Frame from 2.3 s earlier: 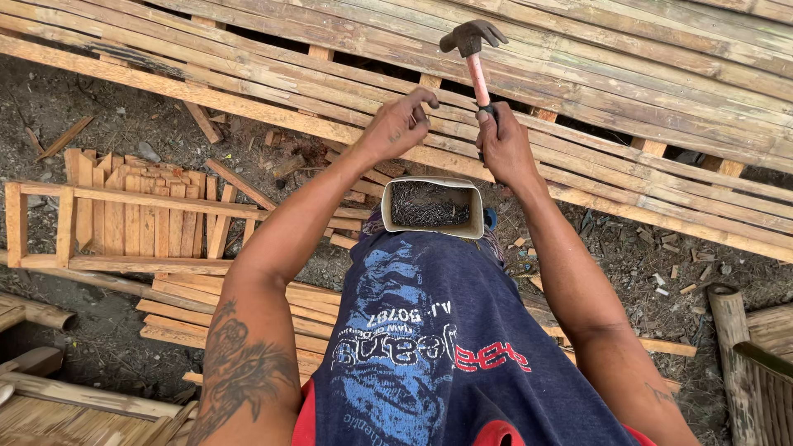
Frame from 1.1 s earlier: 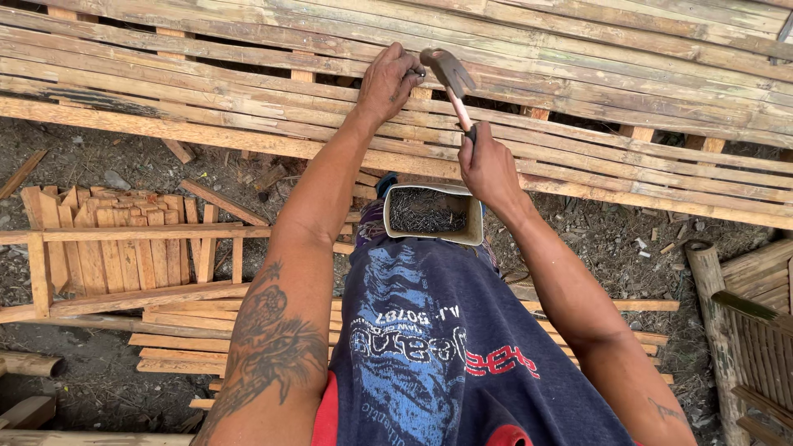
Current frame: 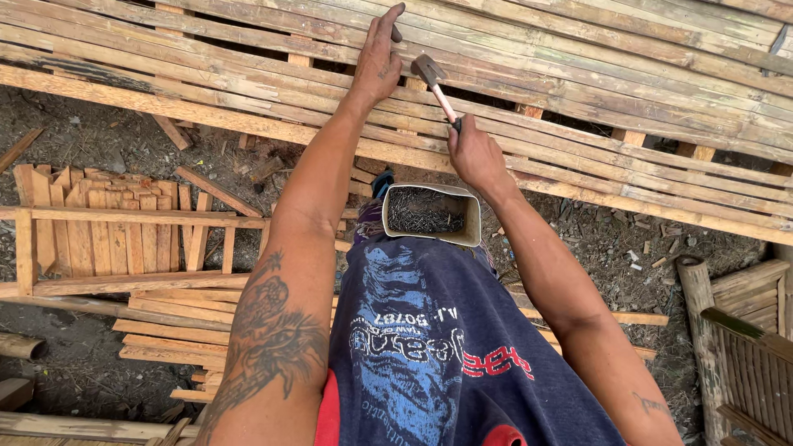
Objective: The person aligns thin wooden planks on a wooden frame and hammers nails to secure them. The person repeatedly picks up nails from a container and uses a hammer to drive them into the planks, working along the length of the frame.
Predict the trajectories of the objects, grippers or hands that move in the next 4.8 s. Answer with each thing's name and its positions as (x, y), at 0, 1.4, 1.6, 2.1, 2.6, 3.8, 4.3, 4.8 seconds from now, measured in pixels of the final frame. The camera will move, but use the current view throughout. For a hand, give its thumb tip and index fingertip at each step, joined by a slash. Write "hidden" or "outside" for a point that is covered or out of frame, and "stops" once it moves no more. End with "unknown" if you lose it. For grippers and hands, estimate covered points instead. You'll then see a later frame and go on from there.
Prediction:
claw hammer with pink handle: (440, 95) (395, 113) (359, 84) (308, 56) (355, 72) (343, 80) (325, 50) (376, 58)
left hand: (389, 59)/(402, 8) (375, 160)/(376, 145) (302, 67)/(297, 62) (294, 51)/(286, 44) (274, 42)/outside (279, 45)/outside (278, 53)/(257, 12) (288, 47)/(267, 5)
right hand: (460, 126)/(470, 127) (411, 145)/(420, 144) (375, 120)/(385, 121) (328, 94)/(340, 95) (371, 108)/(384, 110) (326, 100)/(328, 90) (341, 99)/(355, 101) (383, 99)/(398, 105)

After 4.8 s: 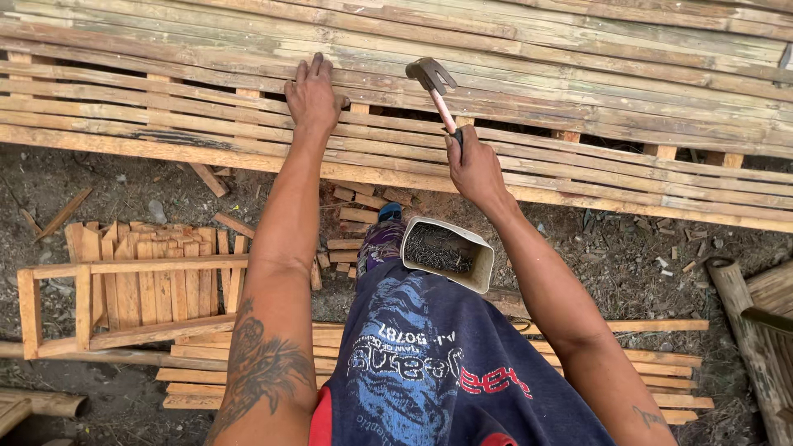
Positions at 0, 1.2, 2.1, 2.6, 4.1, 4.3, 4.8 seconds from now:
claw hammer with pink handle: (441, 104) (774, 268) outside outside outside outside outside
left hand: (351, 101)/(333, 68) (625, 279)/(610, 274) outside outside outside outside outside
right hand: (449, 138)/(460, 142) (760, 288)/(745, 294) outside outside outside outside outside

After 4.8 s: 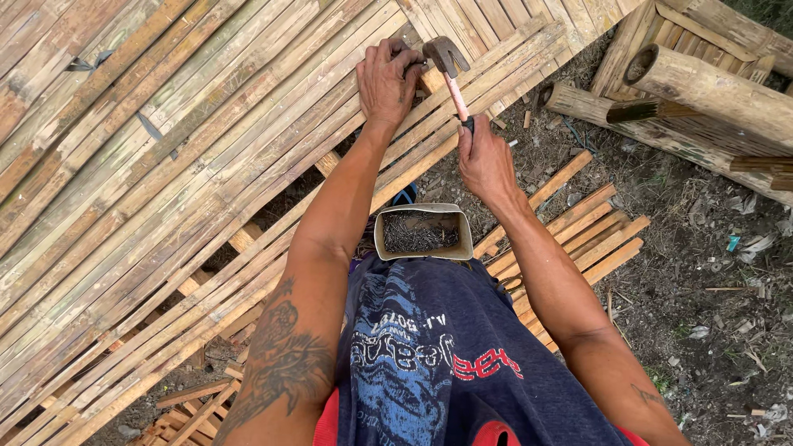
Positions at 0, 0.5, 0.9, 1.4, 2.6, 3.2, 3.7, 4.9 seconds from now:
claw hammer with pink handle: (454, 89) (503, 133) (474, 114) (430, 126) (366, 174) (345, 182) (325, 167) (280, 270)
left hand: (422, 69)/(420, 60) (395, 68)/(412, 37) (380, 76)/(394, 34) (412, 233)/(420, 231) (306, 161)/(303, 158) (310, 164)/(310, 161) (304, 183)/(276, 148) (329, 296)/(328, 304)
right hand: (462, 137)/(468, 139) (482, 131)/(479, 123) (468, 138)/(464, 133) (439, 157)/(444, 161) (383, 202)/(394, 202) (357, 201)/(366, 193) (357, 196)/(368, 190) (300, 290)/(312, 282)

